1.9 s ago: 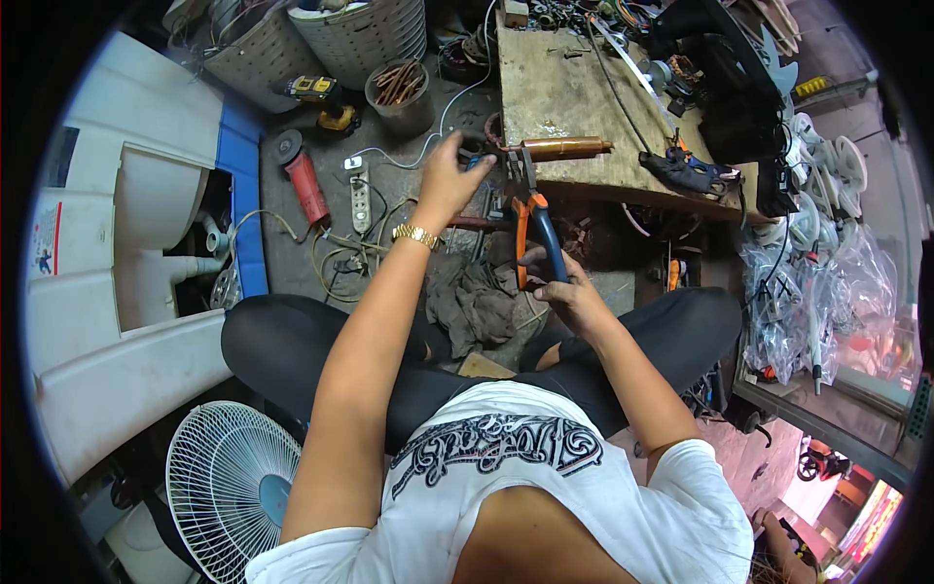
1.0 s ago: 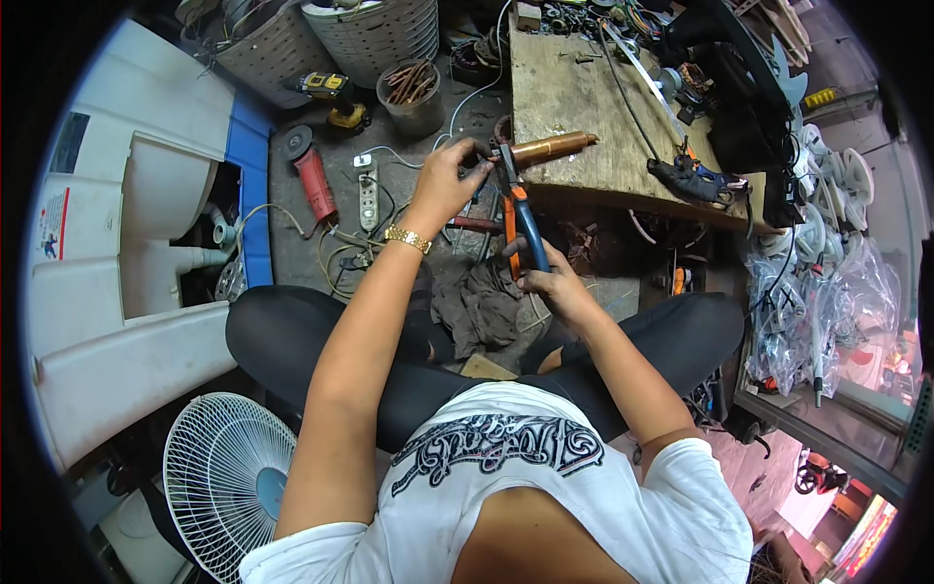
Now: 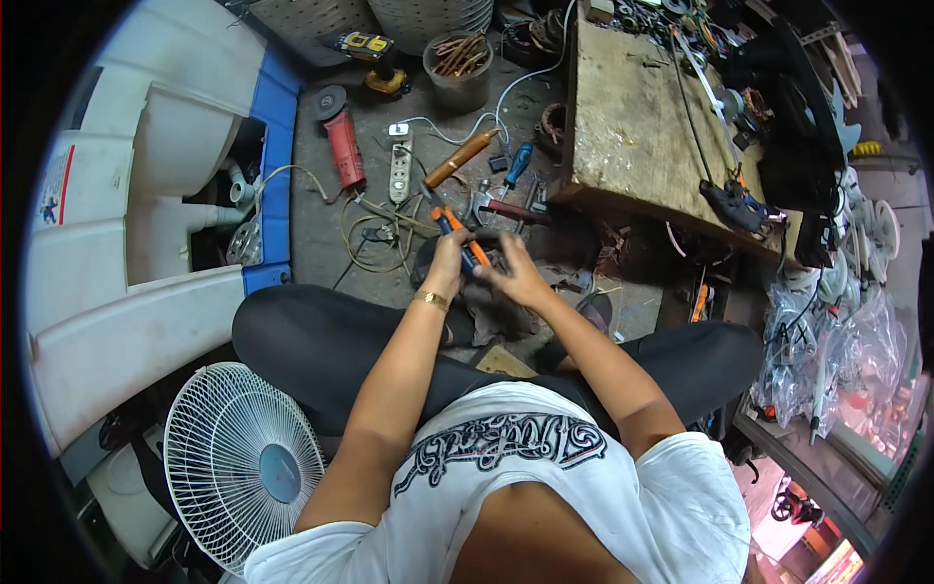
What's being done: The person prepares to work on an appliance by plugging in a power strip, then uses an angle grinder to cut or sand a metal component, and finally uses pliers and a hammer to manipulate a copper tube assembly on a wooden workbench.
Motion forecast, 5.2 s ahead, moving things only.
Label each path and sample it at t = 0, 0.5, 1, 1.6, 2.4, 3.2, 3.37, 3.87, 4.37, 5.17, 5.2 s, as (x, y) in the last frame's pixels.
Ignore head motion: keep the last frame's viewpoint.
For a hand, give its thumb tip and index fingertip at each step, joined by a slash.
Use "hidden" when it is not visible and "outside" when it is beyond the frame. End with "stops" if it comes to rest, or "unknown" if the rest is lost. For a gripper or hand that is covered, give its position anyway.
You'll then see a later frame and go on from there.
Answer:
orange and blue pliers: (447, 223) (434, 210) (445, 203) (436, 216) (452, 189) (446, 187) (410, 201) (478, 231) (509, 266) (435, 205) (435, 204)
copper tube assembly: (461, 156) (454, 176) (465, 172) (456, 185) (482, 163) (471, 164) (438, 164) (485, 141) (493, 153) (466, 177) (466, 175)
red-handled claw hammer: (506, 210) (504, 208) (503, 188) (492, 125) (505, 168) (505, 178) (520, 226) (552, 244) (551, 247) (533, 233) (533, 233)
left hand: (466, 231)/(473, 233) (451, 223)/(442, 225) (458, 219)/(450, 222) (450, 232)/(438, 234) (459, 212)/(436, 204) (456, 212)/(438, 207) (440, 215)/(436, 218) (464, 240)/(498, 241) (466, 290)/(502, 300) (448, 228)/(423, 218) (448, 227)/(421, 215)
right hand: (475, 273)/(490, 235) (525, 223)/(525, 209) (506, 208)/(514, 206) (489, 144)/(497, 148) (505, 186)/(512, 187) (510, 202)/(519, 198) (533, 241)/(543, 239) (553, 254)/(562, 263) (550, 255)/(561, 265) (534, 251)/(542, 248) (533, 249)/(540, 246)

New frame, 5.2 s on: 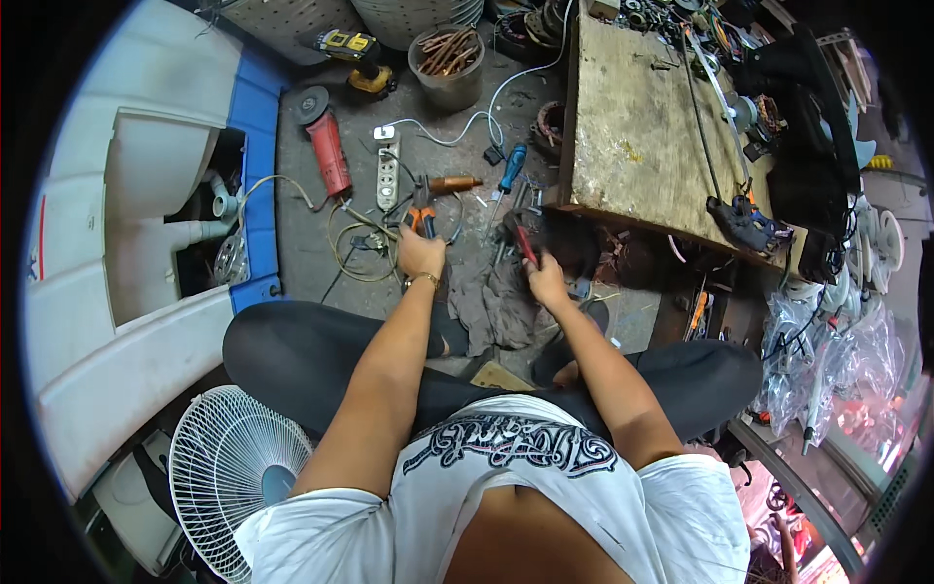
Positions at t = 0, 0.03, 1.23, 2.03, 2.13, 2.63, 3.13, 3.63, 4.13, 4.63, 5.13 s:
orange and blue pliers: (422, 215) (422, 214) (444, 235) (450, 231) (437, 245) (428, 195) (414, 196) (424, 193) (434, 188) (415, 199) (448, 248)
copper tube assembly: (454, 184) (454, 182) (480, 210) (487, 201) (473, 213) (457, 172) (445, 182) (455, 176) (459, 172) (447, 175) (475, 164)
red-handled claw hammer: (524, 242) (525, 243) (502, 201) (516, 199) (502, 189) (497, 175) (481, 159) (482, 181) (475, 179) (500, 207) (536, 270)
left hand: (437, 238)/(410, 229) (436, 238)/(408, 226) (421, 236)/(436, 219) (428, 242)/(441, 212) (420, 260)/(424, 229) (446, 213)/(439, 219) (427, 220)/(403, 218) (438, 219)/(408, 206) (451, 218)/(417, 200) (433, 215)/(423, 218) (451, 252)/(463, 258)
right hand: (526, 261)/(534, 257) (525, 259)/(532, 254) (507, 216)/(517, 218) (517, 213)/(524, 213) (504, 209)/(512, 210) (500, 197)/(507, 193) (480, 181)/(486, 180) (482, 189)/(488, 182) (483, 198)/(491, 193) (502, 223)/(510, 213) (536, 272)/(545, 276)

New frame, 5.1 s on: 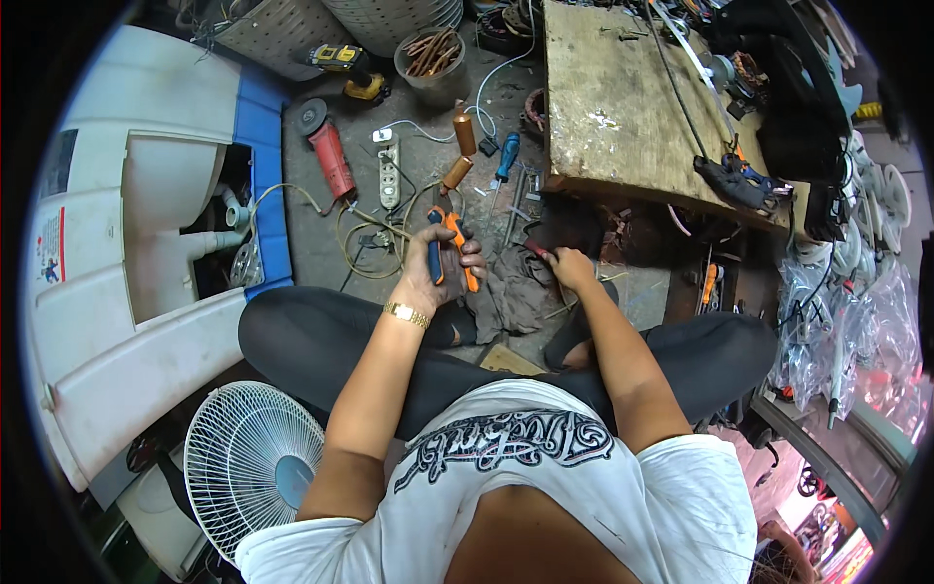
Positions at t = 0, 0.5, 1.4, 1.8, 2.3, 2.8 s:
orange and blue pliers: (445, 229) (453, 216) (517, 187) (515, 187) (509, 144) (509, 142)
copper tube assembly: (464, 149) (512, 154) (585, 173) (583, 175) (583, 120) (586, 130)
red-handled claw hammer: (543, 254) (543, 252) (654, 202) (652, 209) (741, 209) (734, 155)
left hand: (448, 233)/(460, 238) (475, 249)/(471, 239) (523, 231)/(514, 205) (522, 229)/(517, 200) (520, 191)/(506, 156) (517, 186)/(476, 140)
right hand: (543, 256)/(553, 260) (548, 261)/(558, 255) (666, 230)/(677, 217) (665, 238)/(674, 223) (728, 241)/(716, 234) (717, 192)/(718, 172)

